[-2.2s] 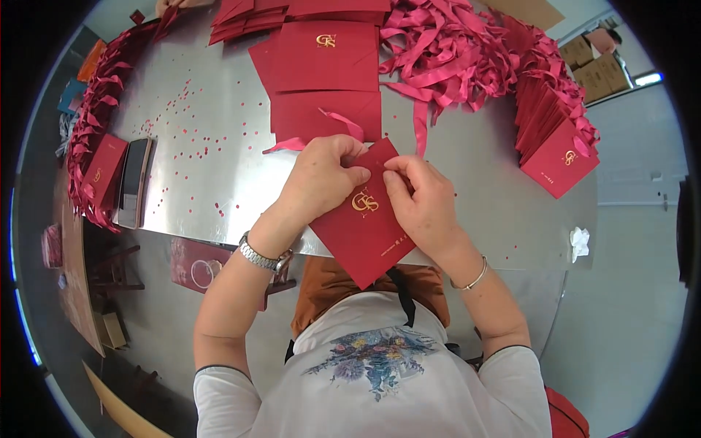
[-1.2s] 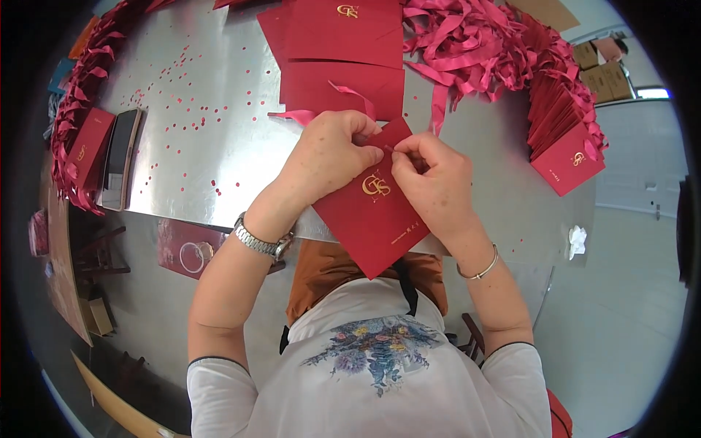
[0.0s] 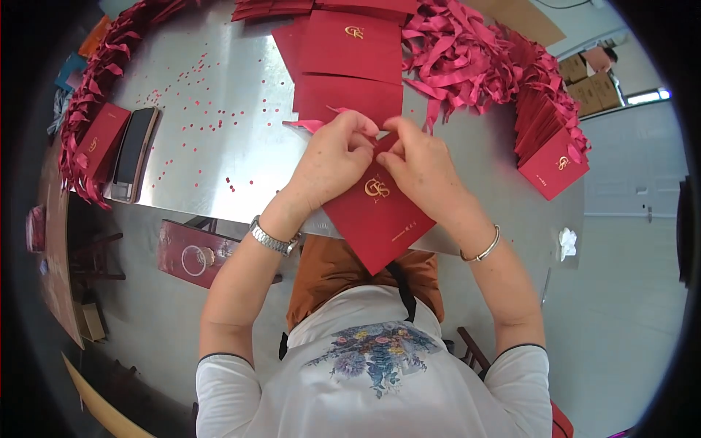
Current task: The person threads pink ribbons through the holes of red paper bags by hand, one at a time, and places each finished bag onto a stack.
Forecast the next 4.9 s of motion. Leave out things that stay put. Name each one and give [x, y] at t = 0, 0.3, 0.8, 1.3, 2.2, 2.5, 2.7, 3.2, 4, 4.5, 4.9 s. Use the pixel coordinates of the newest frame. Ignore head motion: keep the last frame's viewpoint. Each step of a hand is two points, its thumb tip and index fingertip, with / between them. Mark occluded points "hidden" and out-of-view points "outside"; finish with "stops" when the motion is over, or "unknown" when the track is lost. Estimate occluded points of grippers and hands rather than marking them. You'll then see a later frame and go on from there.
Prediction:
red paper bag with gold logo: [378, 204] [380, 214] [380, 214] [379, 213] [393, 215] [387, 217] [385, 217] [388, 224] stops
pink ribbon: [430, 120] [431, 135] [432, 134] [402, 133] [414, 169] [409, 170] [427, 193] [432, 208] [399, 188] [396, 187] [404, 179]
left hand: [363, 151]/[372, 137] [373, 147]/[384, 146] [373, 160]/[383, 155] [306, 149]/[307, 148] [343, 211]/[337, 190] [334, 218]/[328, 196] [333, 215]/[327, 192] [339, 218]/[331, 196] [335, 223]/[332, 209] [331, 216]/[331, 208] [340, 203]/[341, 199]
right hand: [383, 156]/[390, 138] [387, 168]/[396, 157] [390, 175]/[398, 153] [386, 217]/[396, 192] [444, 145]/[438, 131] [478, 175]/[473, 167] [498, 231]/[492, 216] [496, 231]/[484, 224] [361, 222]/[365, 216] [354, 218]/[362, 216] [358, 211]/[364, 212]

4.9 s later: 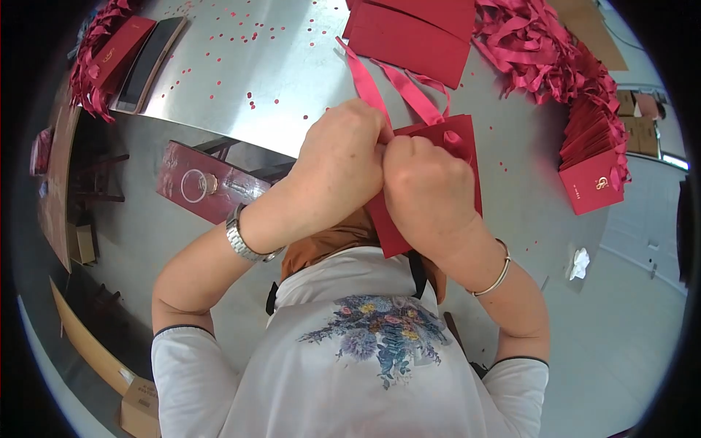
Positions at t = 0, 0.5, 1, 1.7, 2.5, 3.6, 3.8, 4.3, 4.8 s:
red paper bag with gold logo: [422, 184] [438, 158] [434, 161] [420, 164] [418, 161] [573, 179] [574, 181] [593, 194] [593, 194]
pink ribbon: [453, 141] [452, 121] [445, 126] [438, 134] [396, 130] [595, 173] [596, 174] [616, 190] [616, 190]
left hand: [377, 147]/[378, 144] [373, 148]/[385, 139] [378, 151]/[378, 147] [337, 141]/[345, 130] [339, 206]/[336, 202] [443, 196]/[453, 194] [444, 198]/[455, 198] [447, 204]/[458, 203] [393, 68]/[405, 55]
right hand: [394, 162]/[400, 164] [397, 154]/[408, 157] [386, 166]/[398, 161] [410, 202]/[483, 137] [408, 193]/[451, 138] [565, 195]/[587, 209] [569, 198]/[588, 212] [553, 159]/[570, 141] [502, 89]/[500, 84]

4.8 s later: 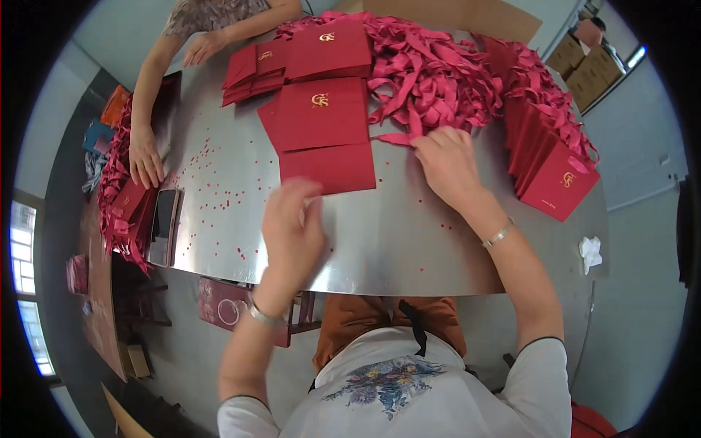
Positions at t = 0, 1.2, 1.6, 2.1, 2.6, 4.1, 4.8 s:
red paper bag with gold logo: [322, 114] [361, 241] [360, 249] [363, 256] [367, 256] stops
pink ribbon: hidden [469, 160] [445, 185] [443, 180] [438, 179] [438, 188] [440, 185]
left hand: [316, 200]/[318, 188] [345, 243]/[335, 215] [355, 215]/[349, 193] [357, 226]/[362, 208] [355, 222]/[362, 208] [356, 223]/[363, 202] [357, 218]/[360, 196]
right hand: [423, 153]/[419, 150] [423, 196]/[426, 190] [379, 224]/[384, 219] [373, 219]/[381, 216] [369, 216]/[376, 213] [367, 215]/[374, 214] [363, 214]/[366, 208]

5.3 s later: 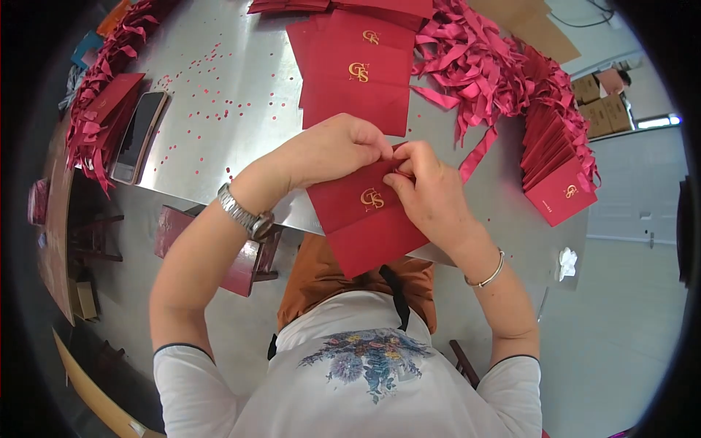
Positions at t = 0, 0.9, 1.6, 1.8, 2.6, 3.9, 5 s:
red paper bag with gold logo: [370, 210] [370, 223] [372, 219] [372, 219] [370, 230] [369, 220] [391, 221]
pink ribbon: [475, 155] [390, 180] [419, 188] [431, 207] [404, 196] [393, 176] [377, 198]
left hand: [379, 155]/[391, 157] [288, 153]/[299, 129] [314, 203]/[309, 193] [314, 200]/[306, 192] [324, 206]/[321, 196] [321, 202]/[320, 197] [320, 156]/[320, 155]
right hand: [388, 178]/[401, 156] [382, 195]/[396, 157] [492, 220]/[492, 205] [503, 262]/[498, 243] [352, 218]/[353, 210] [340, 206]/[348, 194] [364, 205]/[376, 188]

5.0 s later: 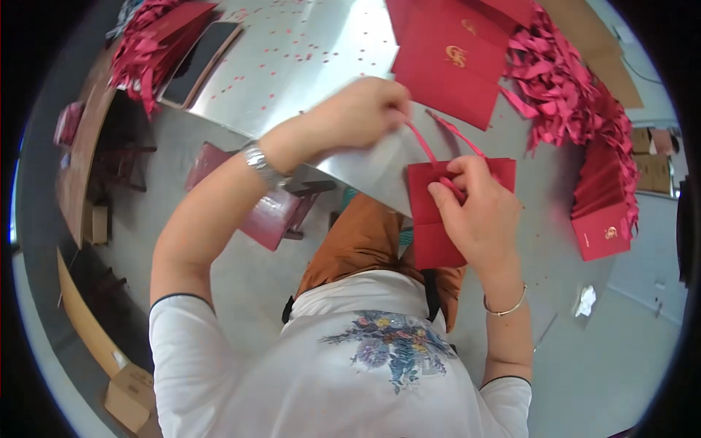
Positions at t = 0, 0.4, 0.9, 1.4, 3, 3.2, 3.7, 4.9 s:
red paper bag with gold logo: [458, 210] [455, 216] [449, 218] [451, 218] [456, 223] stops
pink ribbon: [449, 184] [465, 187] [466, 193] [464, 190] [461, 171] [461, 157] [467, 153] [466, 183]
left hand: [402, 125]/[401, 125] [391, 111]/[387, 111] [404, 103]/[418, 99] [446, 143]/[465, 141] [432, 153]/[455, 140] [407, 187]/[443, 175] [409, 180]/[421, 177] [406, 155]/[410, 152]
right hand: [435, 187]/[451, 174] [465, 207]/[493, 173] [463, 217]/[501, 186] [480, 201]/[493, 191] [459, 209]/[469, 186] [449, 211]/[453, 205] [453, 205]/[453, 193] [506, 197]/[504, 189]

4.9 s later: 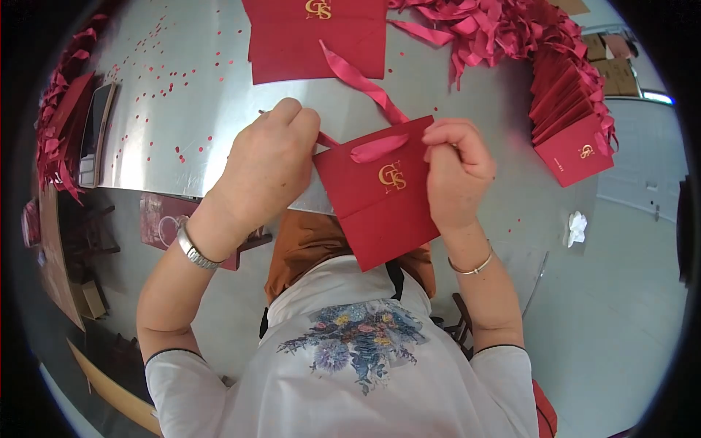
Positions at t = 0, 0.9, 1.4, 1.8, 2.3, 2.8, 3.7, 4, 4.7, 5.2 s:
red paper bag with gold logo: [383, 193] [398, 192] [385, 191] [380, 194] [387, 155] [376, 150] [374, 167] [369, 165] stops
pink ribbon: [379, 147] [376, 144] [333, 112] [334, 166] [314, 73] [317, 67] [331, 77] stops
pink ribbon: hidden hidden [468, 61] [489, 119] [531, 248] [446, 227] [435, 212] [434, 205] [432, 199] [417, 193]
left hand: [301, 140]/[300, 136] [338, 182]/[357, 158] [404, 137]/[419, 125] [388, 125]/[389, 108] [280, 169]/[293, 166] [356, 109]/[341, 79] [361, 125]/[363, 100] [359, 121]/[360, 101] stops
right hand: [438, 146]/[430, 137] [437, 126]/[426, 116] [458, 97]/[458, 89] [508, 219]/[510, 214] [581, 208]/[585, 198] [423, 125]/[428, 122] [392, 107]/[398, 105] [397, 116]/[397, 114] [389, 108]/[393, 108] [377, 115]/[380, 109]

